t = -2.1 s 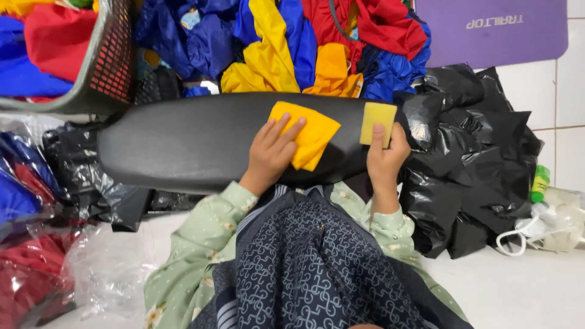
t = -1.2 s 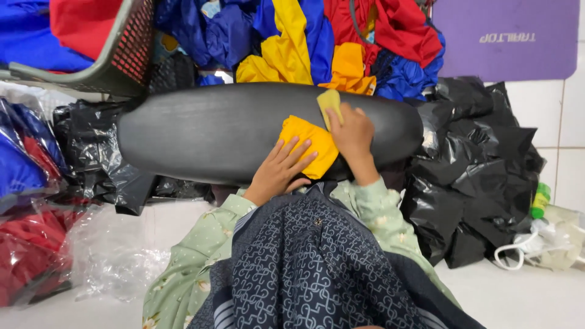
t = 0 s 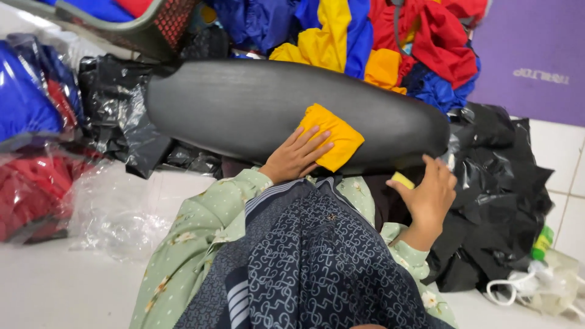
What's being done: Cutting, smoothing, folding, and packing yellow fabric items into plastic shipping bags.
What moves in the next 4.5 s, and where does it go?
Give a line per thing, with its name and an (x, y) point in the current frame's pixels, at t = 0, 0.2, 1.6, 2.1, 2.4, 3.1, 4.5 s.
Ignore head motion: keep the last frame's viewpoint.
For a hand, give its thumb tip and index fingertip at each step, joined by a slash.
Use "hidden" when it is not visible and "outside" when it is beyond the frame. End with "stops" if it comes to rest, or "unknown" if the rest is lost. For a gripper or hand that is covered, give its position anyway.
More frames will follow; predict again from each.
folded yellow fabric: (330, 137) (330, 136) (329, 133) (328, 133) (329, 133) (324, 141) (401, 117)
left hand: (322, 163)/(334, 143) (321, 162)/(334, 143) (186, 214)/(165, 202) (193, 221)/(186, 223) (192, 214)/(186, 218) (192, 206)/(202, 207) (308, 165)/(308, 137)
right hand: (391, 185)/(425, 158) (350, 144)/(365, 121) (335, 142)/(341, 117) (333, 142)/(346, 120) (333, 142)/(347, 120) (327, 149)/(341, 131) (400, 126)/(423, 127)

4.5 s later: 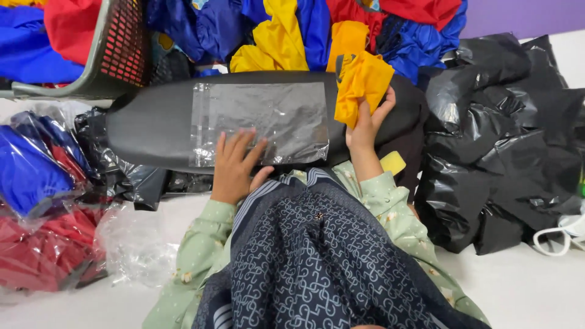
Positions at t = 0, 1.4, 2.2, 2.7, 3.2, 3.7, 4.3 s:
folded yellow fabric: (362, 85) (306, 118) (304, 116) (309, 119) (310, 111) (327, 102) (335, 98)
clear plastic bag: (260, 124) (263, 122) (265, 122) (276, 121) (275, 119) (278, 125) (276, 125)
left hand: (276, 167)/(267, 140) (232, 128)/(225, 106) (233, 120)/(238, 105) (240, 120)/(237, 110) (239, 114)/(242, 98) (237, 122)/(244, 110) (232, 129)/(238, 115)
right hand: (364, 95)/(389, 87) (306, 127)/(327, 114) (305, 127)/(326, 118) (312, 128)/(330, 114) (314, 121)/(331, 104) (333, 110)/(352, 89) (338, 106)/(357, 87)

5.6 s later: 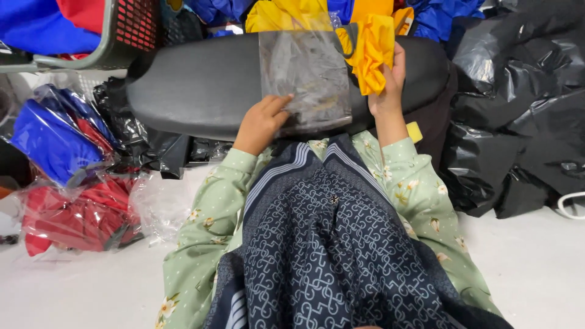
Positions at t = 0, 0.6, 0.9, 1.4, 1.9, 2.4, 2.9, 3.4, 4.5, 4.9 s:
folded yellow fabric: (373, 53) (337, 131) (344, 106) (335, 110) (335, 92) (300, 42) (312, 57) (312, 56) (311, 69) (308, 67)
clear plastic bag: (304, 80) (313, 65) (329, 66) (313, 76) (310, 73) (306, 64) (319, 78) (309, 74) (305, 79) (303, 75)
left hand: (284, 117)/(285, 114) (297, 123)/(322, 94) (306, 122)/(326, 100) (317, 122)/(328, 110) (318, 120)/(330, 109) (313, 127)/(328, 115) (313, 155)/(313, 147) (326, 89)/(319, 52) (321, 105)/(315, 67) (320, 104)/(310, 65)
right hand: (380, 63)/(386, 43) (344, 136)/(346, 110) (345, 105)/(365, 88) (340, 110)/(367, 111) (326, 134)/(328, 130) (299, 96)/(286, 67) (340, 159)/(332, 156) (315, 106)/(309, 76) (316, 113)/(303, 87) (317, 110)/(311, 89)

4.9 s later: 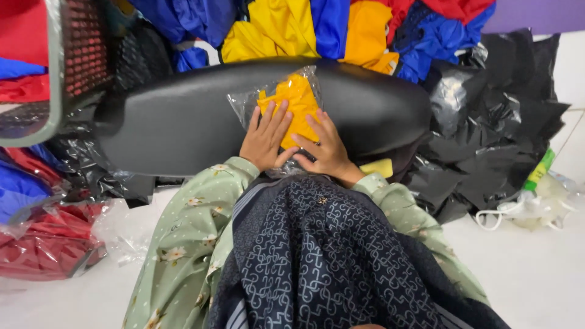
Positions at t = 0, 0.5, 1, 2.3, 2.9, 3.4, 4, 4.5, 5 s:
folded yellow fabric: (289, 111) (292, 115) (306, 124) (311, 126) (306, 127) (312, 133) (321, 147) (322, 145) (310, 144)
clear plastic bag: (283, 119) (288, 126) (300, 135) (304, 125) (301, 125) (302, 133) (312, 143) (309, 142) (298, 140)
left hand: (298, 148)/(292, 112) (299, 150)/(297, 115) (284, 161)/(289, 122) (315, 155)/(323, 130) (312, 155)/(321, 129) (317, 160)/(314, 134) (316, 168)/(305, 132) (287, 152)/(268, 117) (241, 151)/(227, 125)
right hand: (294, 153)/(291, 135) (330, 169)/(317, 163) (346, 157)/(335, 152) (311, 138)/(319, 105) (306, 137)/(313, 104) (295, 113)/(290, 92) (311, 131)/(322, 104) (312, 131)/(325, 107) (304, 128)/(314, 106)

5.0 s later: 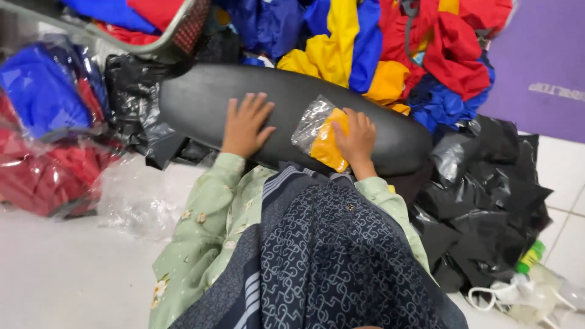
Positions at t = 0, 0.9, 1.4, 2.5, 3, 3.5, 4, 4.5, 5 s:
folded yellow fabric: (333, 140) (346, 142) (346, 141) (346, 142) (347, 143) (350, 145) (356, 146) (366, 141) (384, 136)
clear plastic bag: (324, 133) (336, 134) (335, 134) (338, 137) (339, 138) (340, 139) (348, 140) (362, 133) (384, 129)
black plastic shipping bag: hidden (160, 108) (157, 98) (326, 72) (324, 75) (317, 80) (313, 94) (314, 109) (322, 117)
left hand: (275, 129)/(273, 104) (183, 126)/(177, 119) (162, 109)/(155, 117) (304, 127)/(306, 108) (311, 102)/(305, 91) (295, 96)/(296, 74) (291, 125)/(290, 98) (302, 132)/(307, 131) (321, 177)/(337, 148)
right hand: (333, 123)/(344, 111) (344, 123)/(355, 113) (344, 123)/(354, 113) (349, 126)/(357, 114) (348, 126)/(357, 115) (348, 129)/(358, 117) (353, 130)/(363, 119) (377, 128)/(388, 121) (411, 118)/(405, 118)

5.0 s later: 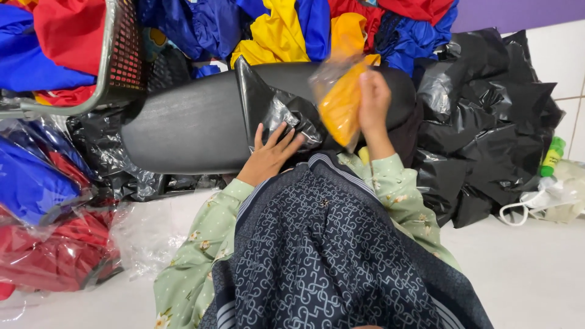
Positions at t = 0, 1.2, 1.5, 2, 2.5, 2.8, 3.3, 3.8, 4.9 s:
folded yellow fabric: (344, 103) (341, 141) (322, 146) (314, 142) hidden hidden hidden hidden hidden
clear plastic bag: (340, 97) (335, 130) (322, 145) (314, 142) hidden hidden hidden hidden hidden
black plastic shipping bag: (274, 111) (249, 108) (262, 93) (264, 91) (261, 82) (255, 85) (255, 94) (288, 118) (298, 125)
left hand: (300, 170)/(303, 135) (287, 128)/(295, 117) (294, 132)/(306, 111) (294, 133)/(303, 118) (293, 133)/(305, 117) (291, 134)/(303, 118) (289, 166)/(290, 141) (282, 167)/(285, 154) (284, 159)/(285, 148)
right hand: (362, 74)/(357, 76) (352, 124)/(360, 104) (320, 129)/(331, 115) (333, 145)/(327, 129) (301, 129)/(300, 125) (294, 136)/(292, 130) (307, 117)/(306, 86) (333, 165)/(323, 126) (322, 153)/(321, 133)

